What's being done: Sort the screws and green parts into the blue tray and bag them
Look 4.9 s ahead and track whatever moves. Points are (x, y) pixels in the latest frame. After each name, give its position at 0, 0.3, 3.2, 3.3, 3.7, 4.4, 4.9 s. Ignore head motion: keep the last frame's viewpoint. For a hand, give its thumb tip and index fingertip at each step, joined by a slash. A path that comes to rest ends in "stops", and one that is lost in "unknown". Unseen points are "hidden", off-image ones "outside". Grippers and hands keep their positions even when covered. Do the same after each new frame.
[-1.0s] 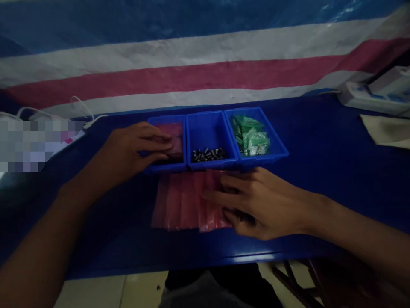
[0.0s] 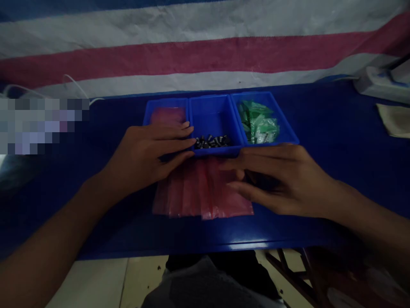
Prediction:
pink zip bag with parts: (229, 190) (226, 189) hidden hidden (220, 107) (216, 139) (208, 155)
right hand: (225, 186)/(217, 176) (215, 198)/(214, 181) unknown

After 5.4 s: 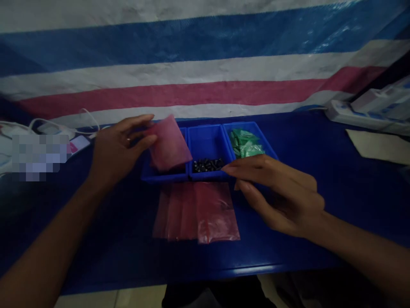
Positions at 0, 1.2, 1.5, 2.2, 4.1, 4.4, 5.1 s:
pink zip bag with parts: (217, 212) (220, 202) (226, 199) (245, 206) (224, 133) (210, 163) (167, 144)
left hand: (161, 138)/(152, 116) (182, 161)/(187, 154) (195, 177)/(197, 164) (196, 180)/(203, 174) (178, 155)/(162, 149) unknown
right hand: (240, 183)/(221, 177) (203, 255)/(177, 225) (211, 246)/(192, 227) (244, 200)/(253, 223) (276, 150)/(271, 166) (235, 182)/(223, 181) (236, 170)/(225, 170)

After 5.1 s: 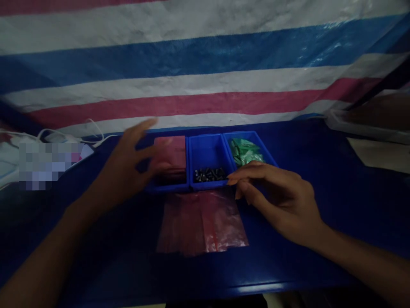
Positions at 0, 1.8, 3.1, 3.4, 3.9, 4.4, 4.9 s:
pink zip bag with parts: (224, 221) (222, 167) (210, 183) (205, 192) (201, 191) (171, 158) (171, 158)
pink zip bag with parts: (191, 224) (191, 224) (191, 224) (191, 224) (191, 224) (191, 224) (211, 213)
left hand: (169, 162)/(169, 145) (182, 177)/(177, 169) (203, 179)/(189, 177) (187, 186)/(199, 176) (202, 188)/(190, 167) (164, 155)/(161, 134) (172, 172)/(181, 163)
right hand: (239, 181)/(227, 181) (254, 176)/(270, 150) (248, 190)/(228, 199) (233, 196)/(215, 191) (225, 201)/(223, 187) (211, 254)/(201, 236) (238, 220)/(200, 216)

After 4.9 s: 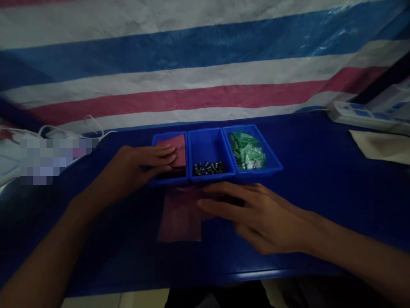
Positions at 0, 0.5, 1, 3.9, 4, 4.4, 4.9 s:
pink zip bag with parts: (208, 204) (217, 219) (220, 152) (220, 144) (220, 153) (213, 171) (166, 149)
left hand: (171, 165)/(180, 157) (175, 164)/(176, 147) (187, 177)/(179, 133) (180, 163)/(172, 186) (187, 164)/(182, 174) (207, 176)/(194, 166) (168, 152)/(165, 125)
right hand: (236, 211)/(198, 208) (237, 200)/(207, 196) (262, 160)/(271, 137) (275, 160)/(249, 175) (288, 170)/(233, 189) (228, 184)/(220, 173) (212, 233)/(192, 222)

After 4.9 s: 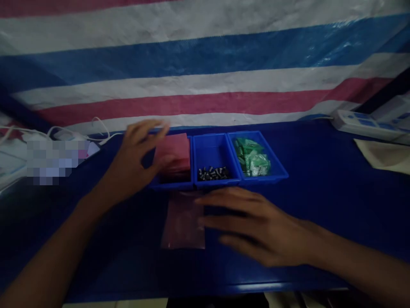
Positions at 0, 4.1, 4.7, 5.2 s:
pink zip bag with parts: (184, 221) hidden (174, 159) (180, 152)
right hand: (219, 240)/(198, 228) (247, 192)/(229, 193) (245, 192)/(228, 201) (248, 184)/(233, 193)

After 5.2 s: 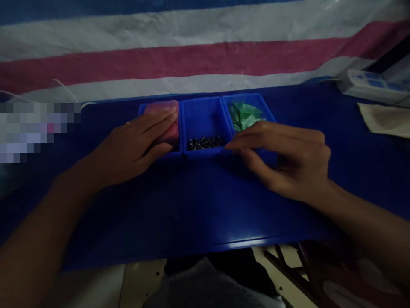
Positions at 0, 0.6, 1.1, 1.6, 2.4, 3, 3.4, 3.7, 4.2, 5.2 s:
pink zip bag with parts: (161, 120) (159, 124) (152, 120) (152, 120) (152, 120) (152, 120) (152, 120) (152, 120) (152, 120) (156, 122)
left hand: (171, 145)/(179, 115) (172, 143)/(178, 108) (185, 151)/(188, 151) (183, 152)/(190, 152) (182, 152)/(190, 151) (182, 153)/(191, 152) (172, 146)/(186, 139) (177, 147)/(184, 151) (178, 151)/(178, 156) (167, 135)/(171, 113)
right hand: (241, 150)/(223, 159) (232, 152)/(223, 148) (232, 152)/(222, 149) (232, 152)/(226, 152) (230, 153)/(225, 150) (228, 153)/(223, 151) (233, 146)/(230, 147) (233, 146)/(227, 151) (235, 146)/(228, 153) (234, 147)/(233, 151)

